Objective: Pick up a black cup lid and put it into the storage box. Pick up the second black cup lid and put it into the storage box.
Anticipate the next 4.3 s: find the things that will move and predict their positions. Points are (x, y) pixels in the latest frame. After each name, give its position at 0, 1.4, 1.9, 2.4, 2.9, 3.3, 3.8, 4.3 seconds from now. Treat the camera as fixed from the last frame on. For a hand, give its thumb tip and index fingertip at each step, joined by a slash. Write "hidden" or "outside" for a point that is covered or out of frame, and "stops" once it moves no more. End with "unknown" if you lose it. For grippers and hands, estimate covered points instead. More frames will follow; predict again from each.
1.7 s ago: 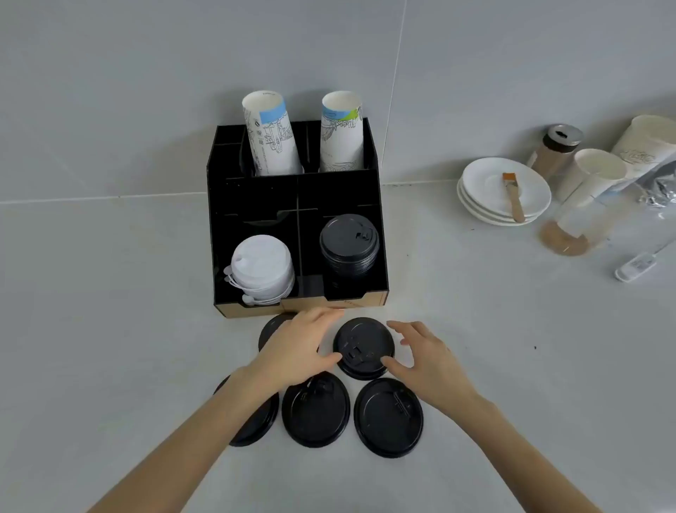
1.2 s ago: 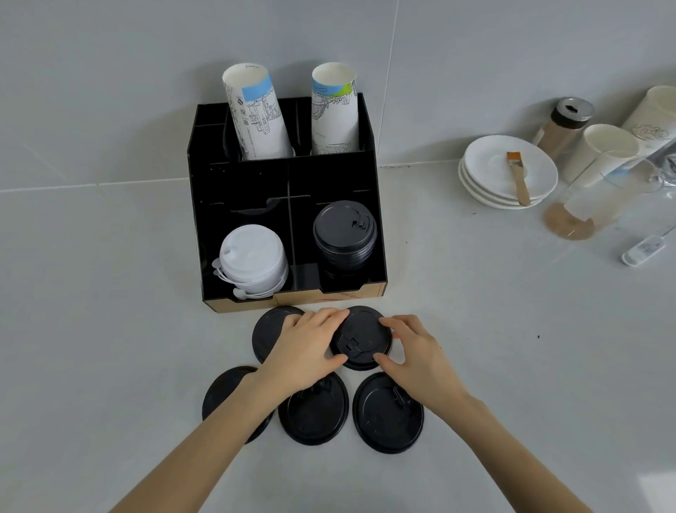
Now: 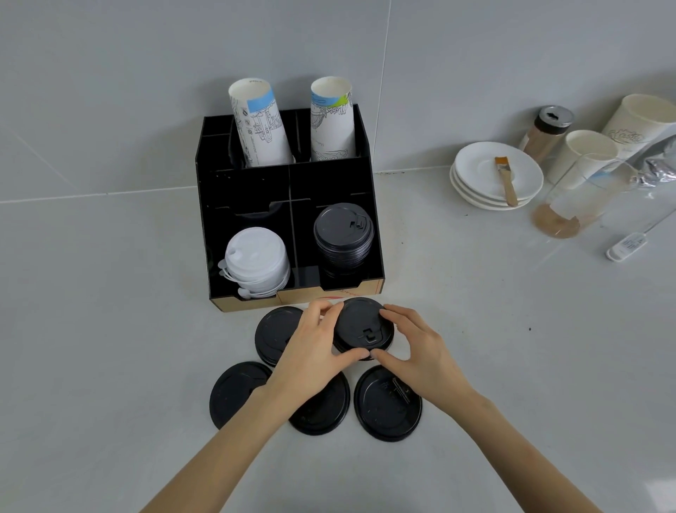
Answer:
black cup lid: (363, 327) (348, 232) (342, 217) (343, 222) stops
left hand: (372, 346)/(353, 291) (350, 256)/(325, 220) (341, 239)/(317, 209) (342, 245)/(323, 219) (342, 240)/(326, 215) (341, 242)/(326, 214) (346, 309)/(340, 274) (381, 405)/(374, 353)
right hand: (370, 347)/(377, 306) (367, 249)/(369, 210) (358, 229)/(354, 193) (353, 239)/(357, 203) (355, 238)/(357, 206) (358, 241)/(361, 207) (378, 298)/(381, 261) (398, 390)/(398, 346)

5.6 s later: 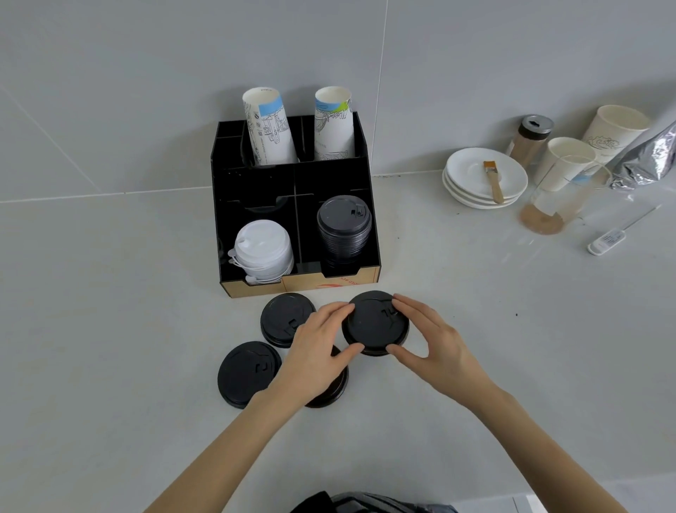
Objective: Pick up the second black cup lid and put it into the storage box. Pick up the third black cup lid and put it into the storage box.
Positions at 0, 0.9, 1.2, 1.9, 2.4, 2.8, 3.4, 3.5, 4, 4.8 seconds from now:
black cup lid: (375, 323) (345, 220) (344, 210) stops
black cup lid: (323, 381) (323, 381) (323, 381) (323, 381) (323, 381) (323, 381) (317, 374) (319, 373) (335, 358) (338, 323)
left hand: (363, 335)/(356, 294) (340, 237)/(327, 203) (337, 222)/(327, 192) (337, 225)/(329, 196) (315, 245)/(313, 217) (302, 315)/(301, 285) (307, 373)/(304, 338) (311, 375)/(307, 338) (334, 379)/(321, 331) (330, 336)/(318, 296)
right hand: (386, 343)/(388, 296) (359, 238)/(365, 207) (354, 223)/(362, 196) (354, 229)/(363, 203) (359, 248)/(362, 217) (346, 310)/(341, 279) (334, 380)/(315, 342) (335, 384)/(316, 343) (345, 376)/(344, 332) (352, 338)/(354, 302)

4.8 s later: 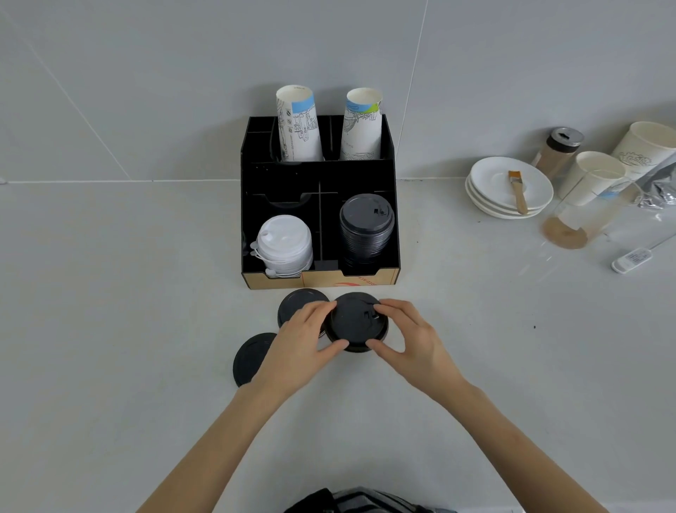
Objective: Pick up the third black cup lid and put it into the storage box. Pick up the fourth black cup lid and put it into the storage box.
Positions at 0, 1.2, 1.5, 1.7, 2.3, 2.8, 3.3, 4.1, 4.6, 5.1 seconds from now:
black cup lid: (356, 322) (368, 209) stops
black cup lid: (302, 312) (302, 312) (302, 312) (302, 312) (302, 312) (302, 312) (302, 312) (309, 317) (326, 310) (341, 286)
left hand: (348, 334)/(338, 293) (357, 220)/(349, 191) (359, 221)/(349, 193) (359, 225)/(349, 196) (355, 231)/(343, 198) (315, 257)/(306, 229) (291, 313)/(284, 287) (302, 332)/(290, 292) (326, 324)/(313, 277) (346, 304)/(324, 259)
right hand: (369, 337)/(373, 301) (378, 224)/(386, 197) (376, 224)/(384, 199) (375, 227)/(385, 202) (377, 231)/(386, 200) (352, 261)/(354, 229) (321, 315)/(327, 286) (316, 331)/(322, 292) (339, 321)/(338, 279) (351, 304)/(359, 264)

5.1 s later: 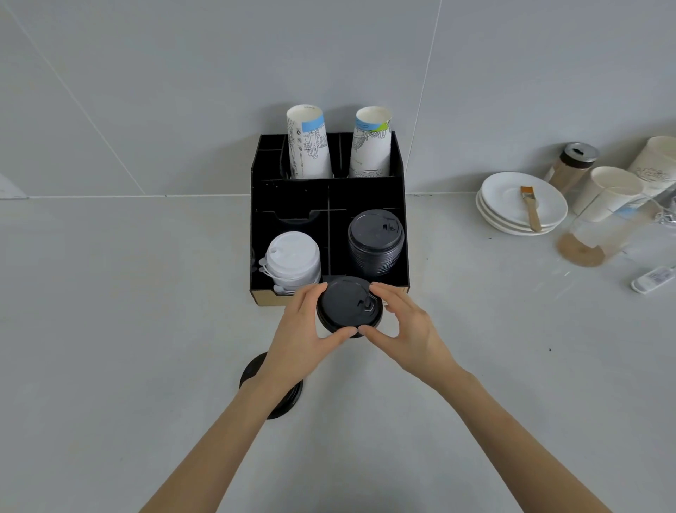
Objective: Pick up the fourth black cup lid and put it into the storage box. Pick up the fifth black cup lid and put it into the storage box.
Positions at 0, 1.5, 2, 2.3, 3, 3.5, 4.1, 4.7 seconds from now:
black cup lid: (350, 306) (376, 232) stops
black cup lid: (271, 385) (271, 385) (271, 385) (271, 385) (271, 385) (272, 383) (291, 370) (330, 308)
left hand: (355, 325)/(332, 278) (378, 244)/(354, 218) (364, 248)/(339, 216) (323, 275)/(302, 245) (271, 371)/(254, 338) (272, 402)/(254, 351) (298, 394)/(278, 338) (332, 324)/(313, 277)
right hand: (359, 324)/(367, 283) (389, 244)/(391, 214) (381, 244)/(381, 211) (353, 269)/(347, 234) (292, 371)/(288, 326) (281, 394)/(278, 344) (302, 381)/(300, 333) (344, 321)/(347, 276)

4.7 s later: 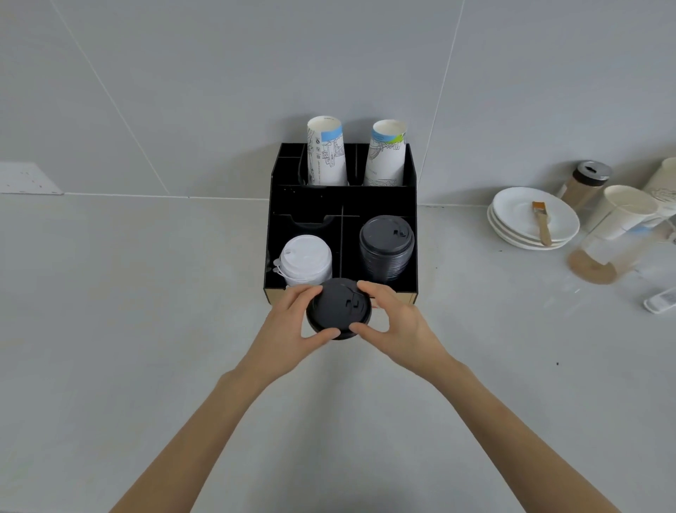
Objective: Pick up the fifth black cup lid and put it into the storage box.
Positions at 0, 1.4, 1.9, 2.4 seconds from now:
black cup lid: (339, 308) (389, 227) stops
left hand: (340, 323)/(325, 277) (389, 241)/(372, 210) (386, 248)/(371, 217) (380, 240)/(363, 204)
right hand: (353, 320)/(358, 277) (400, 237)/(406, 208) (399, 248)/(404, 219) (398, 238)/(404, 208)

